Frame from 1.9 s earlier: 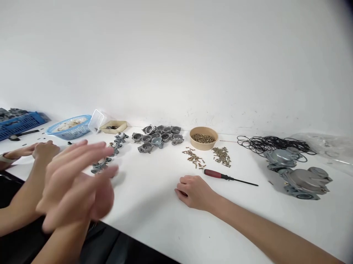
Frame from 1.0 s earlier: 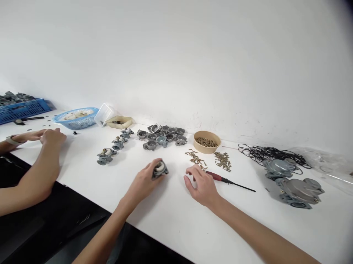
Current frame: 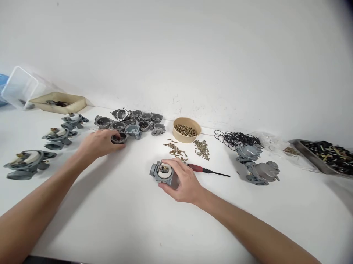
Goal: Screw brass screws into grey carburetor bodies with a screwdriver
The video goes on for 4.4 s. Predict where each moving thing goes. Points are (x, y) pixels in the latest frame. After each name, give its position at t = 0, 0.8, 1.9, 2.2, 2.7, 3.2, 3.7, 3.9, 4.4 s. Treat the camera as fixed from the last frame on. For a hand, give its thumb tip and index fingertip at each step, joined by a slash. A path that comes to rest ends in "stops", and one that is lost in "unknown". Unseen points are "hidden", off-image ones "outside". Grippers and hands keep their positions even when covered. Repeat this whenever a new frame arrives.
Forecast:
grey carburetor body with white float: (163, 172) (153, 193) (159, 173) stops
grey carburetor bowl cover: (118, 138) (165, 194) (164, 171) stops
small brass screw: hidden hidden hidden hidden hidden (183, 161) (169, 200) (167, 194) (154, 164)
small brass screw: hidden hidden hidden hidden hidden hidden (171, 200) (171, 194) (175, 165)
left hand: (125, 144)/(118, 139) (152, 189)/(146, 199) (159, 178)/(149, 169) (153, 180)/(154, 166) (152, 181)/(152, 171) (146, 170)/(146, 161) (175, 209)/(170, 201) (172, 198)/(169, 189) (153, 163)/(154, 161)
right hand: (161, 184)/(163, 163) (158, 221)/(167, 174) (183, 157)/(181, 155) (183, 161)/(182, 160) (188, 163)/(182, 166) (187, 164)/(184, 166) (174, 203)/(174, 206) (175, 192)/(174, 194) (177, 163)/(177, 158)

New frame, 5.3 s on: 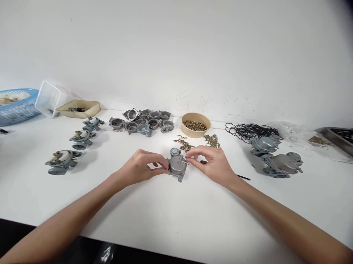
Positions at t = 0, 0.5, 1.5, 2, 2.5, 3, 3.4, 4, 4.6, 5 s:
red-handled screwdriver: (242, 177) (242, 177) hidden hidden (215, 150) (205, 133) (198, 139) (199, 152) (196, 147) (200, 146)
small brass screw: (185, 159) (185, 160) (186, 167) hidden hidden hidden hidden hidden hidden hidden
left hand: (167, 171)/(168, 170) (169, 171)/(169, 170) (167, 168)/(169, 167) (179, 182)/(180, 153) (181, 181)/(183, 158) (181, 182)/(187, 159) (181, 182)/(187, 161) stops
right hand: (189, 158)/(187, 157) (190, 159)/(188, 163) (191, 165)/(192, 171) (197, 162)/(199, 161) (211, 152)/(200, 140) (204, 137)/(203, 112) (197, 143)/(194, 123) (196, 157)/(193, 144) (199, 153)/(194, 138) (200, 155)/(194, 135)

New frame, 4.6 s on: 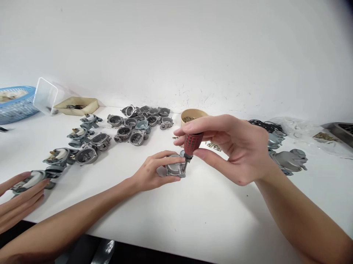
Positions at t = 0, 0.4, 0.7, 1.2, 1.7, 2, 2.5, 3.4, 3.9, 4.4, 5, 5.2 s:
red-handled screwdriver: (191, 144) (195, 143) (197, 143) (197, 146) (199, 144) (198, 143) (197, 143) (202, 144) (200, 143) (198, 143) (200, 143) (191, 144)
left hand: (179, 179)/(185, 160) (179, 179)/(185, 160) (178, 179)/(185, 160) (179, 179)/(186, 160) (179, 179)/(185, 160) (179, 180)/(185, 161) (179, 178)/(185, 159) (121, 164)/(127, 172) (173, 176)/(177, 155) (179, 178)/(185, 160) (177, 181)/(180, 159) (177, 181)/(179, 159)
right hand: (195, 150)/(188, 134) (196, 152)/(188, 131) (194, 152)/(185, 136) (197, 153)/(182, 131) (190, 158)/(184, 131) (190, 154)/(187, 133) (196, 154)/(180, 128) (193, 152)/(186, 130) (197, 156)/(180, 129) (196, 152)/(183, 131) (190, 156)/(194, 118) (183, 159)/(178, 130)

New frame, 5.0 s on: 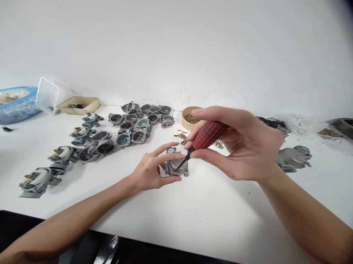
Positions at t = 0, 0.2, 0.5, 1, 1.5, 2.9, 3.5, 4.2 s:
grey carburetor bowl cover: (178, 165) (179, 164) (179, 165) (182, 165) (181, 169) (184, 168) (184, 167) (187, 165)
red-handled screwdriver: hidden (190, 141) (187, 139) (188, 134) (184, 152) (181, 154) (170, 154) (212, 141)
left hand: (180, 178)/(183, 156) (180, 178)/(181, 157) (179, 181)/(180, 157) (178, 181)/(182, 162) (180, 179)/(183, 158) (181, 179)/(186, 158) (182, 179)/(185, 159) (179, 180)/(189, 159)
right hand: (192, 153)/(197, 113) (185, 156)/(181, 126) (184, 152)/(178, 117) (187, 144)/(181, 104) (179, 166)/(176, 138) (189, 164)/(172, 141) (187, 163)/(170, 136) (209, 145)/(203, 136)

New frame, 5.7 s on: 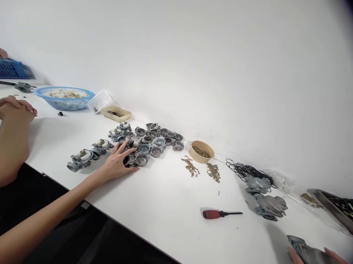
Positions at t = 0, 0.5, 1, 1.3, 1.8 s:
bunch of grey bowl covers: (137, 158) (150, 156) (157, 154) (156, 156) (161, 156)
left hand: (138, 168)/(136, 149) (152, 165)/(148, 151) (161, 162)/(154, 150) (158, 166)/(155, 150) (158, 165)/(157, 148)

